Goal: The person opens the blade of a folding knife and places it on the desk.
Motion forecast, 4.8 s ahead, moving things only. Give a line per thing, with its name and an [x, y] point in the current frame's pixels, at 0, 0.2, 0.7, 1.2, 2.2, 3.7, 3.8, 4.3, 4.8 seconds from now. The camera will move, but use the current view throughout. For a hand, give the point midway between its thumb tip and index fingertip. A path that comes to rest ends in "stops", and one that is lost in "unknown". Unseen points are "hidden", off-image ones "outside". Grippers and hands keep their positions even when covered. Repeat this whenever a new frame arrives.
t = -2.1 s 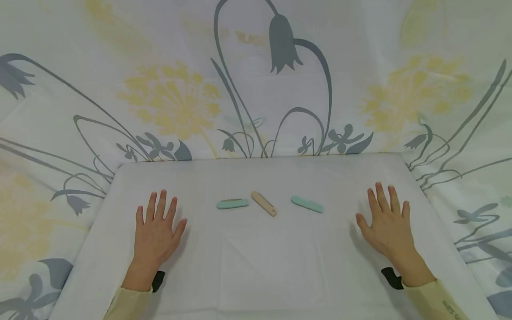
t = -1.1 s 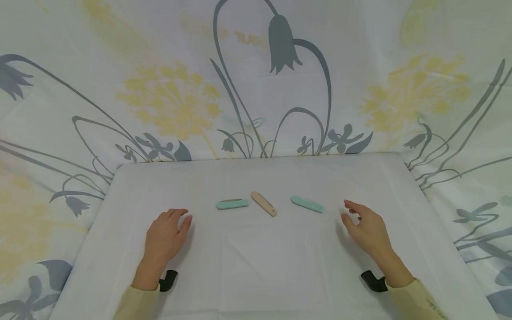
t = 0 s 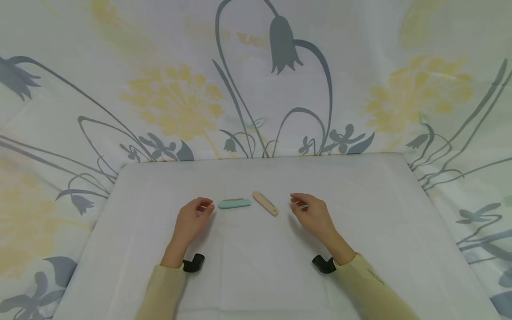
mint green folding knife: [234, 204] [234, 204] [234, 204] [235, 203] [235, 206] [255, 219] [257, 220] [261, 226] [263, 227]
left hand: [215, 203] [217, 202] [222, 201] [222, 203] [226, 204] [247, 221] [250, 222] [261, 227] [263, 228]
right hand: [293, 200] [282, 199] [258, 201] [250, 202] [252, 205] [272, 216] [272, 216] [265, 221] [266, 224]

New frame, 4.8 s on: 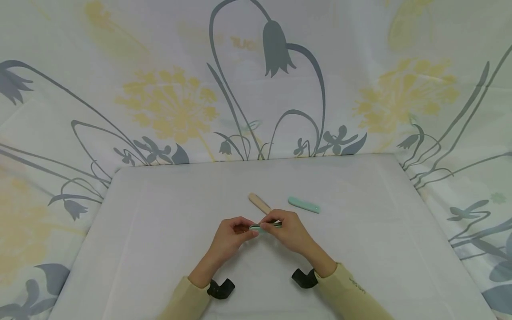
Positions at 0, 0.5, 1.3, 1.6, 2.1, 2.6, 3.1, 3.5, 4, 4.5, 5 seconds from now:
left hand: [259, 229] [259, 229] [260, 229] [258, 228] [258, 229] [259, 228] [253, 224] stops
right hand: [262, 225] [263, 222] [270, 212] [270, 210] [264, 210] [265, 212] [271, 208] [284, 204] [290, 208] [296, 207] [300, 206]

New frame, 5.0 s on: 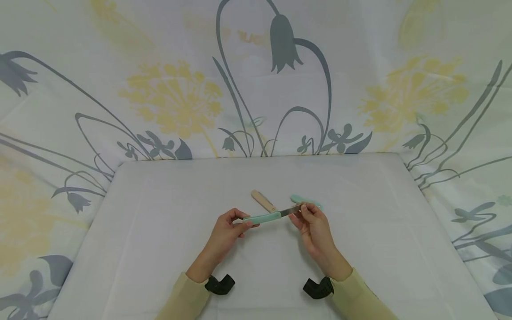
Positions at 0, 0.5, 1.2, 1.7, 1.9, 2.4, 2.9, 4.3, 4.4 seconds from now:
mint green folding knife: [262, 218] [260, 219] [260, 227] stops
left hand: [253, 221] [251, 220] [247, 225] [247, 226] [247, 226] [247, 225] [242, 214] [256, 194] [256, 193]
right hand: [303, 205] [302, 211] [300, 225] [299, 228] [299, 228] [299, 228] [298, 219] [276, 210] [276, 211]

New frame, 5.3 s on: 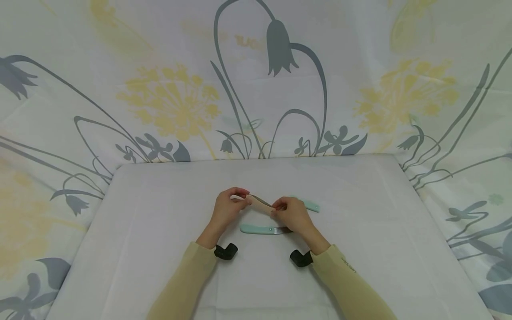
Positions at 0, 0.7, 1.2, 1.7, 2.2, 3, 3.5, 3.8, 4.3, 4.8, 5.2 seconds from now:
peach folding knife: [261, 204] [264, 209] [265, 215] [264, 224] [262, 228] [267, 229] stops
left hand: [252, 197] [253, 205] [255, 213] [258, 223] [261, 226] [262, 228] [261, 228] [260, 228] [262, 230] [261, 229] [258, 226]
right hand: [274, 210] [279, 208] [281, 213] [276, 216] [264, 224] [268, 220] [271, 215] [268, 212] [264, 216] [269, 212] [276, 206]

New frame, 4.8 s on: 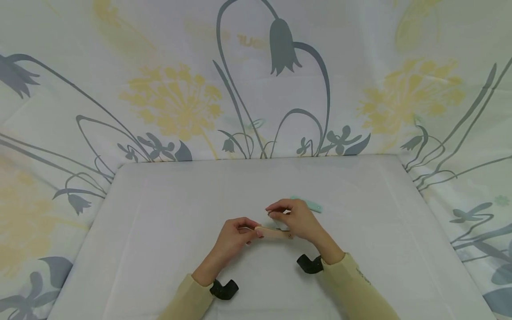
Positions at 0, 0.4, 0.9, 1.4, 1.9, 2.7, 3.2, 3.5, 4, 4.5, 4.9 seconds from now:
peach folding knife: [273, 233] [270, 232] [265, 227] [260, 221] [255, 217] [256, 217] [257, 218] [258, 219] [258, 220] [266, 223] [266, 223]
left hand: [263, 230] [260, 227] [256, 224] [250, 220] [244, 215] [245, 215] [245, 217] [246, 217] [245, 217] [252, 205] [268, 197]
right hand: [271, 212] [278, 206] [290, 202] [298, 206] [297, 214] [297, 217] [298, 220] [298, 221] [298, 219] [308, 211] [322, 203]

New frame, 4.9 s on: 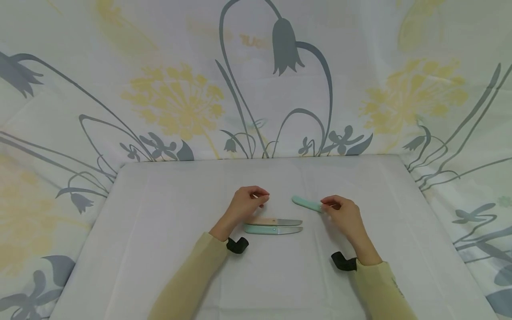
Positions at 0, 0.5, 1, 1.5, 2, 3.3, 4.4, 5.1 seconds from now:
mint green folding knife: [308, 204] [308, 204] [309, 204] [308, 204] [306, 204] [287, 212] [276, 224] [276, 226]
left hand: [270, 196] [291, 195] [296, 198] [297, 198] [296, 198] [280, 210] [275, 222] [272, 225]
right hand: [324, 203] [324, 205] [322, 208] [323, 208] [321, 206] [303, 212] [279, 220] [278, 219]

